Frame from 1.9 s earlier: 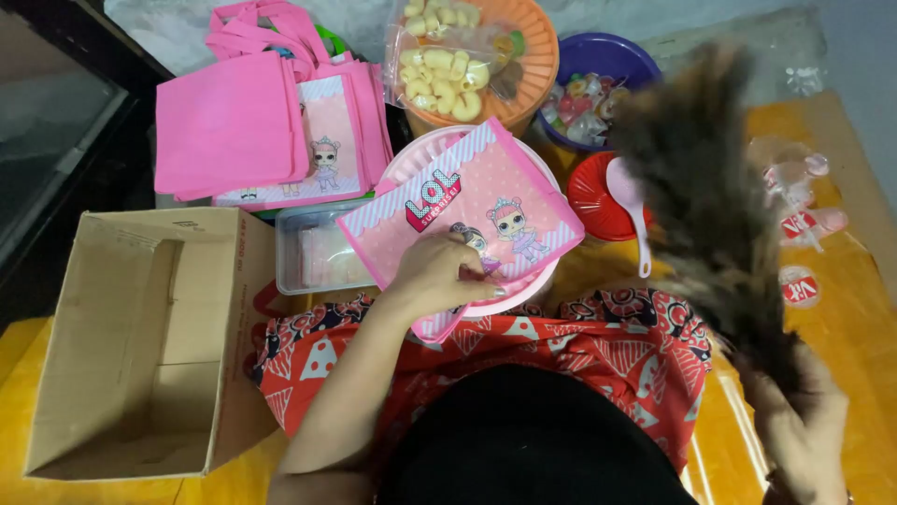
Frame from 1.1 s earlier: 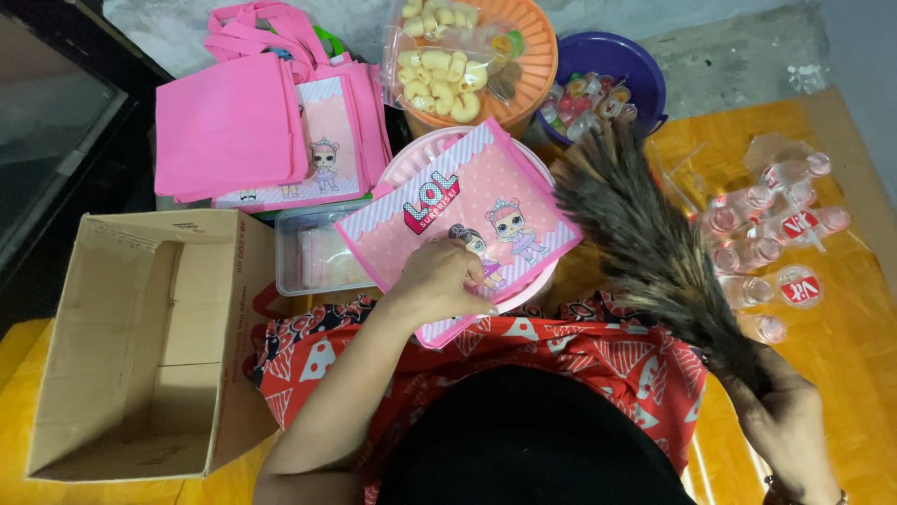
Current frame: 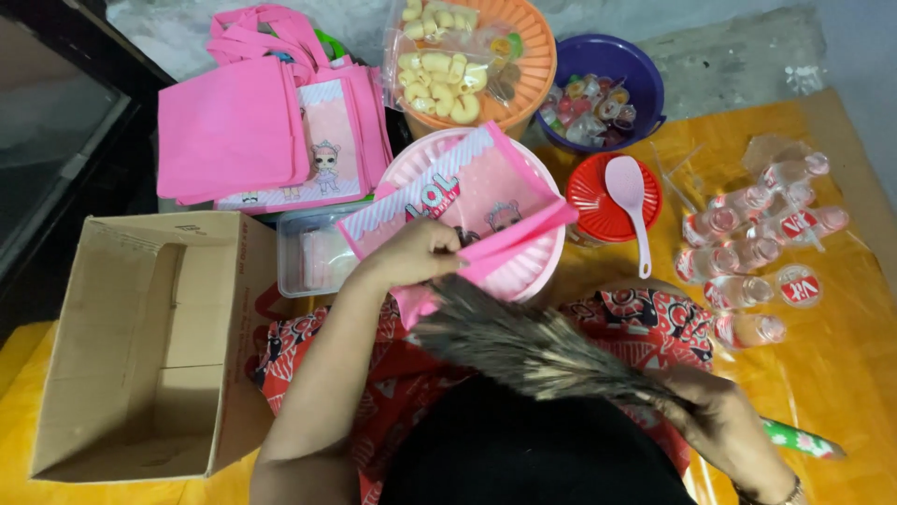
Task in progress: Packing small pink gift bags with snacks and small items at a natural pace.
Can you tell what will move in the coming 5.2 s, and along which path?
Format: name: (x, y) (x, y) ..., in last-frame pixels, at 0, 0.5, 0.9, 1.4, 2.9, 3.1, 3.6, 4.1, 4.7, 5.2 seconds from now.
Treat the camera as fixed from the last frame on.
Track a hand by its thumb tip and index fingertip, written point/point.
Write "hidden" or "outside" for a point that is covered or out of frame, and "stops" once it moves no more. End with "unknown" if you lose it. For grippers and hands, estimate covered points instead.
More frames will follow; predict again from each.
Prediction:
pink LOL gift bag: (462, 222) (472, 236) (475, 236) (474, 238) (468, 235) (471, 226) (474, 246) (474, 246) (475, 247) (480, 253)
brown feather duster: (589, 368) (653, 291) (630, 350) hidden (663, 240) (558, 308) (742, 253) (672, 274) (662, 264) (662, 264)
left hand: (460, 263)/(446, 267) (465, 259)/(474, 253) (454, 261)/(489, 241) (464, 266)/(489, 231) (472, 338)/(511, 279) (472, 330)/(500, 303) (488, 281)/(485, 251) (454, 208)/(410, 156) (475, 223)/(441, 184) (453, 211)/(472, 196)
right hand: (654, 405)/(641, 387) (720, 373)/(714, 359) (691, 361)/(694, 355) unknown

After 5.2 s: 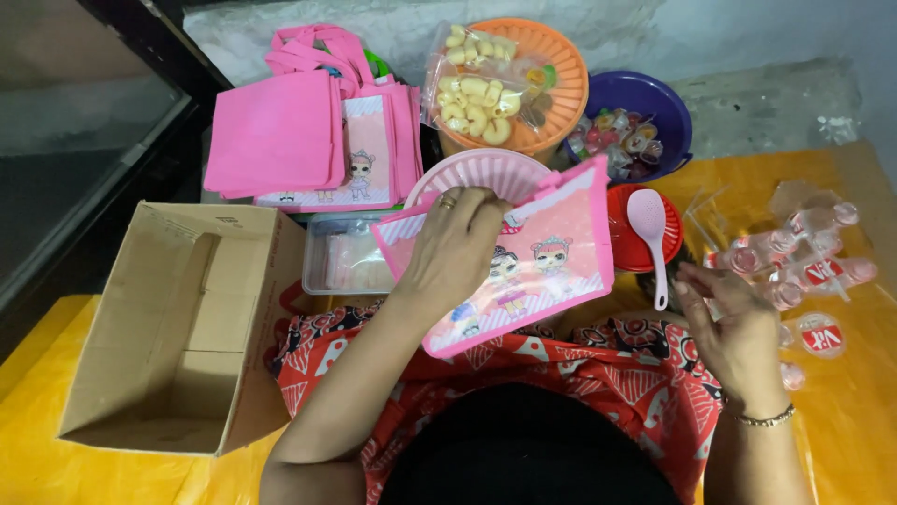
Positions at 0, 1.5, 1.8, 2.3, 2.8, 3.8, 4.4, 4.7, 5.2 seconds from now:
pink LOL gift bag: (507, 260) (535, 237) (531, 253) (512, 241) (527, 289) (542, 273) (550, 319) (564, 295) (542, 295)
left hand: (483, 221)/(503, 208) (520, 304)/(520, 295) (470, 295)/(483, 297) (482, 304)/(500, 302) (468, 308)/(476, 312) (488, 320)/(511, 298) (554, 414)/(518, 334) (526, 312)/(534, 274) (504, 287)/(522, 277)
right hand: (682, 291)/(682, 270) (620, 154)/(628, 170) (615, 174)/(606, 157) (587, 239)/(569, 233) (602, 330)/(623, 301) (618, 165)/(598, 127) (621, 188)/(593, 192) (579, 205)/(565, 209) (628, 166)/(608, 138)

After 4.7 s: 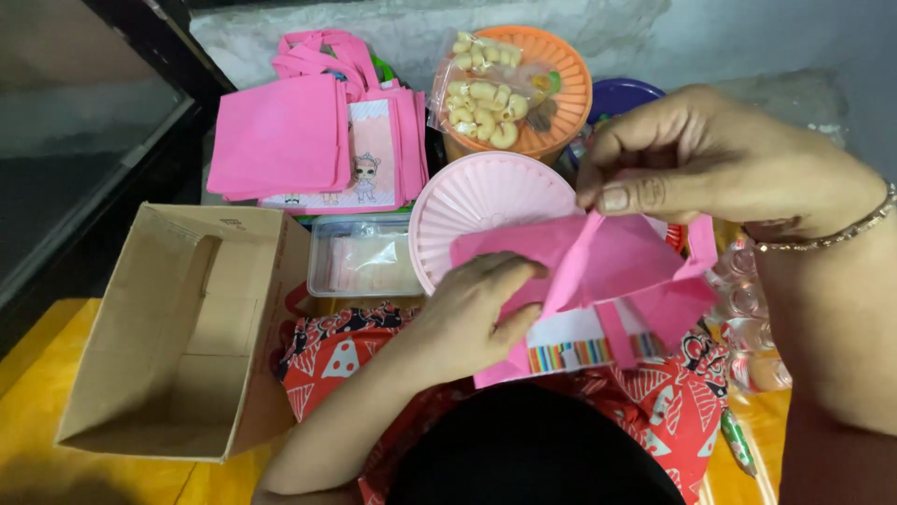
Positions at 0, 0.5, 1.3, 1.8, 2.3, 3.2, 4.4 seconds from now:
pink LOL gift bag: (586, 295) (562, 295) (535, 282) (541, 239) (537, 236) (543, 291) (543, 231)
left hand: (541, 313)/(549, 276) (521, 289)/(538, 279) (451, 178)/(464, 164) (501, 236)/(533, 231) (491, 213)/(476, 222) (546, 218)/(528, 231) (502, 185)/(494, 191)
right hand: (600, 207)/(585, 212) (641, 172)/(621, 144) (569, 429)/(559, 361) (508, 255)/(509, 237) (586, 347)/(595, 344) (598, 349)/(571, 324) (527, 276)/(532, 243)

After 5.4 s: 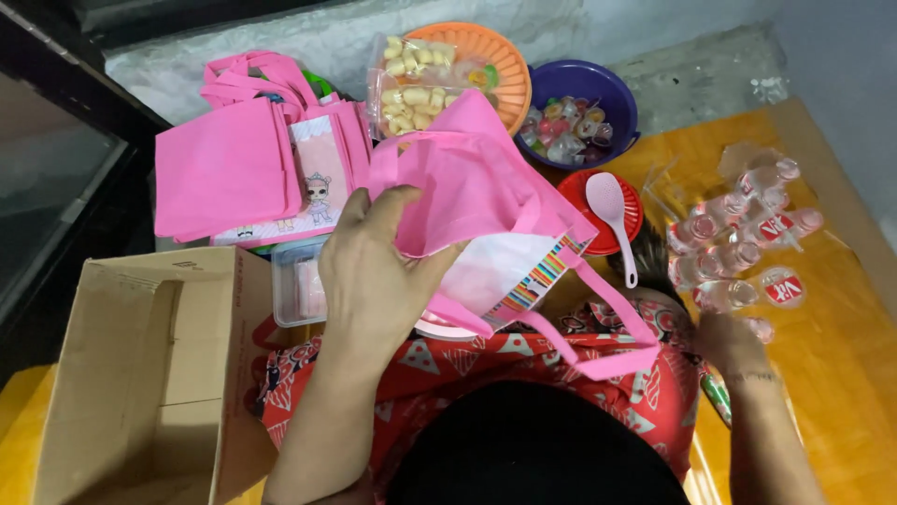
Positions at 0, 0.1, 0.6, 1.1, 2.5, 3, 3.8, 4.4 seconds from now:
pink LOL gift bag: (484, 217) (484, 218) (491, 219) (493, 221) (413, 263) (331, 307) (311, 257) (374, 230)
brown feather duster: (656, 274) (656, 274) (660, 276) (813, 298) (574, 410) (542, 399) (506, 387) (547, 318)
left hand: (465, 243)/(412, 191) (467, 236)/(418, 194) (451, 233)/(424, 185) (490, 214)/(438, 177) (567, 354)/(571, 345) (534, 340)/(568, 326) (521, 348)/(463, 338) (308, 220)/(276, 230)
right hand: (700, 331)/(696, 328) (691, 367)/(690, 360) (705, 356)/(715, 349) (776, 371)/(751, 389) (587, 355)/(583, 339) (547, 358)/(547, 354) (542, 337)/(542, 337) (615, 316)/(618, 326)

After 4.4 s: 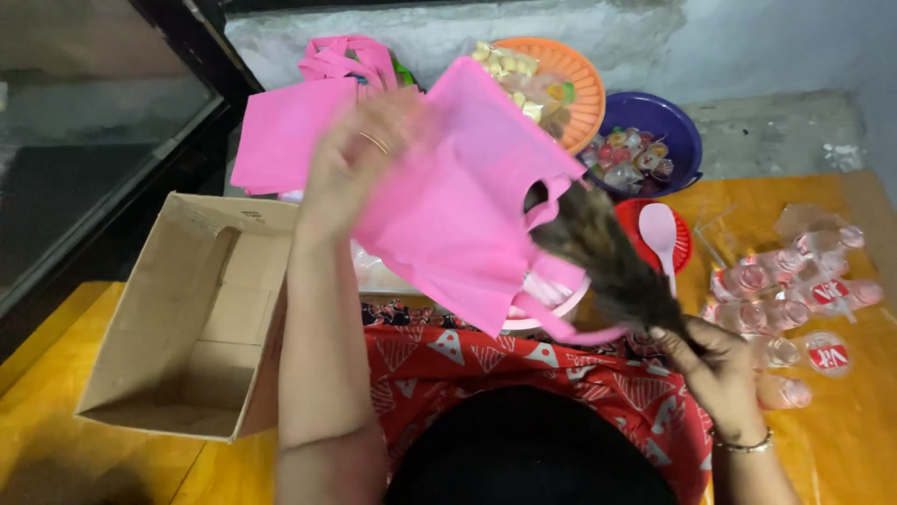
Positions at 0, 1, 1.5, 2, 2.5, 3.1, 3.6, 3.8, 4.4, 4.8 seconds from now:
pink LOL gift bag: (462, 196) (494, 225) (401, 218) (206, 159) (198, 140) (319, 174) (385, 177) (444, 186) (497, 169) (557, 247)
brown feather duster: (631, 281) (602, 322) (568, 337) (610, 297) (526, 308) (587, 360) (832, 294) (756, 232) (683, 131) (753, 122)
left hand: (410, 175)/(378, 179) (418, 166)/(440, 177) (338, 120)/(312, 177) (43, 93)/(94, 143) outside/(40, 121) (180, 80)/(213, 89) (323, 78)/(307, 116) (410, 75)/(396, 109) (445, 56)/(413, 96) (483, 156)/(463, 173)
right hand: (656, 336)/(657, 347) (607, 350)/(608, 352) (605, 357)/(606, 351) (706, 381)/(698, 371) (607, 383)/(601, 373) (691, 419)/(676, 399) (833, 393)/(822, 411) (736, 367)/(741, 346) (577, 232)/(587, 237) (666, 193)/(696, 206)

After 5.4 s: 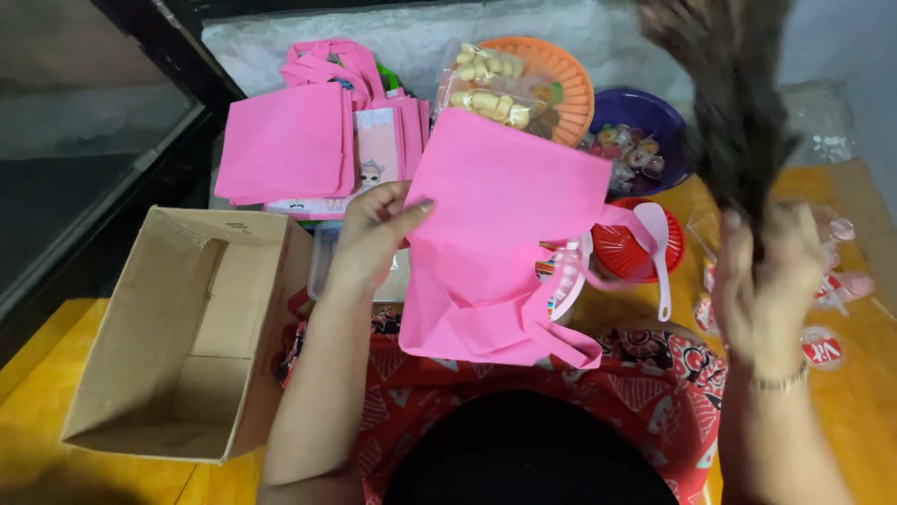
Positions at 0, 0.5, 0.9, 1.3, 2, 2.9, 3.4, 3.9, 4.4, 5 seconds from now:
pink LOL gift bag: (498, 238) (484, 264) (488, 264) (495, 260) (484, 265) (513, 265) (547, 271) (599, 309) (599, 315) (546, 248)
brown feather duster: (740, 133) (651, 225) (657, 253) (711, 298) (699, 302) (697, 360) stops
left hand: (435, 212)/(434, 193) (411, 227)/(393, 198) (411, 222)/(418, 205) (538, 311)/(544, 266) (547, 341)/(549, 296) (466, 288)/(479, 285) (403, 236)/(388, 216) (581, 326)/(550, 232) (583, 299)/(610, 257) (481, 227)/(428, 134)
right hand: (726, 222)/(730, 238) (674, 326)/(678, 298) (670, 345)/(674, 324) (714, 354)/(716, 349) (669, 345)/(698, 342) (611, 244)/(655, 168) (626, 220)/(644, 236) (596, 173)/(657, 210) (579, 154)/(627, 180) (574, 141)/(627, 175)

